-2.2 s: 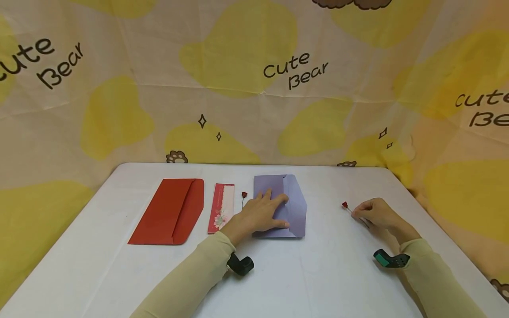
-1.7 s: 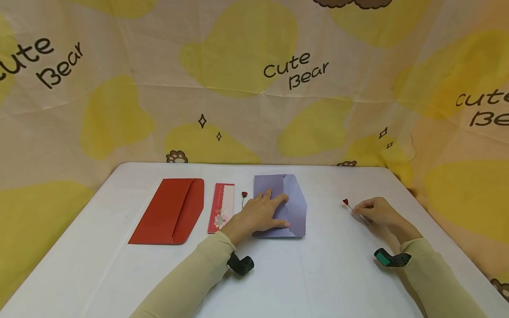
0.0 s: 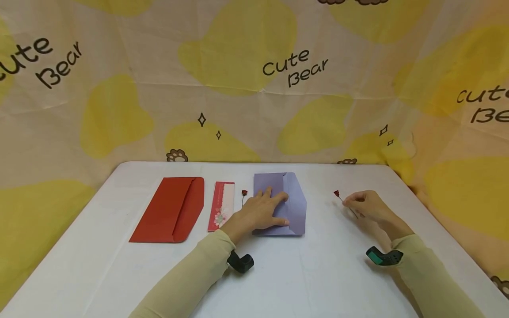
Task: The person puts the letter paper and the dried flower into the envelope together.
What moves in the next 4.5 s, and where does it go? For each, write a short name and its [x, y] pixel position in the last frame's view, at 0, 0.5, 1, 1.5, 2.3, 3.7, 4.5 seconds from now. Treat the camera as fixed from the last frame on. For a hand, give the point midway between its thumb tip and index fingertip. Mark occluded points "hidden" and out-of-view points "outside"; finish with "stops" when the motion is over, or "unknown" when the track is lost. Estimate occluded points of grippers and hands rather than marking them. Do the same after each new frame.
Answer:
small dried red rose: [345, 204] [338, 198] [324, 193] [312, 189] [308, 188] [299, 192] [295, 194]
right hand: [341, 204] [333, 197] [320, 194] [308, 189] [304, 189] [293, 194] [290, 196]

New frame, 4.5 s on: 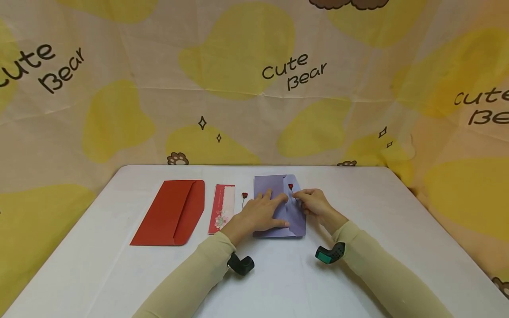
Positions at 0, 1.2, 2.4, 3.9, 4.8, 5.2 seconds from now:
right hand: [290, 198] [286, 201] [286, 201] [291, 191] [293, 188] [295, 187]

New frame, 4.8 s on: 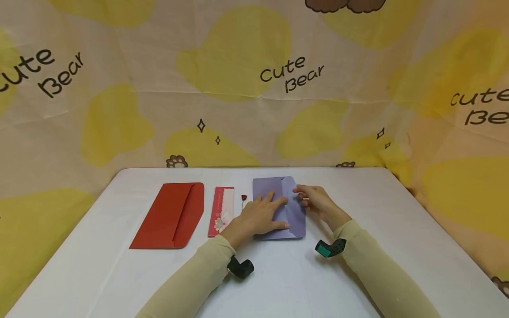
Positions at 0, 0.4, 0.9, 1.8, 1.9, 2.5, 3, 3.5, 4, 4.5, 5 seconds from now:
left hand: [286, 214] [286, 215] [286, 215] [287, 216] [287, 216] [283, 210] [279, 197] [272, 196] [249, 199] [232, 200] [217, 202]
right hand: [292, 189] [293, 189] [293, 189] [293, 190] [292, 190] [293, 190] [289, 187] [286, 188] [277, 192] [267, 195] [260, 199]

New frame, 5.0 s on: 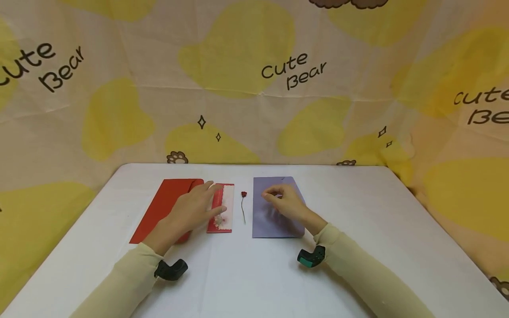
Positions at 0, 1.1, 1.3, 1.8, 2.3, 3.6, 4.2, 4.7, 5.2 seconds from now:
left hand: [217, 199] [181, 198] [180, 199] [180, 202] [183, 208] [186, 218] [183, 212] stops
right hand: [260, 196] [229, 202] [222, 203] [209, 204] [196, 206] [194, 213] stops

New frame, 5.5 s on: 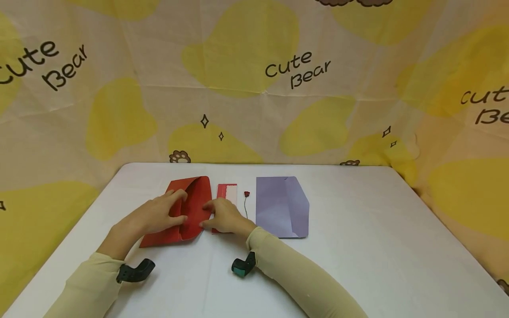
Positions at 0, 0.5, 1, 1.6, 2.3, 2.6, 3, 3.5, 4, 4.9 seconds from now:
right hand: [198, 217] [197, 213] [200, 209] [217, 199] [221, 218] [222, 222] [223, 224] [224, 223] [225, 223] [227, 217]

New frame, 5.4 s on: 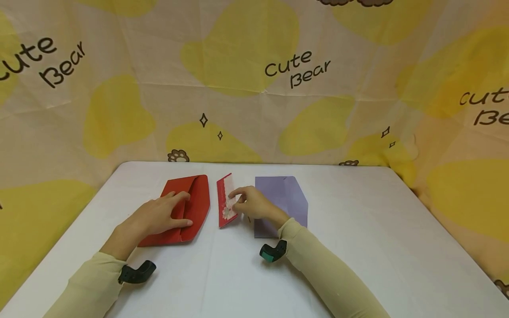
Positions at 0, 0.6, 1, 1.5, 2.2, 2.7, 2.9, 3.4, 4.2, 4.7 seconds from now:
pink floral letter paper: [227, 201] [226, 202] [226, 196] [221, 197] [213, 204] [210, 206] [209, 206] [206, 208] [199, 208] [198, 208]
right hand: [229, 204] [227, 202] [227, 198] [222, 198] [215, 206] [214, 209] [211, 208] [208, 210] [200, 212] [198, 211]

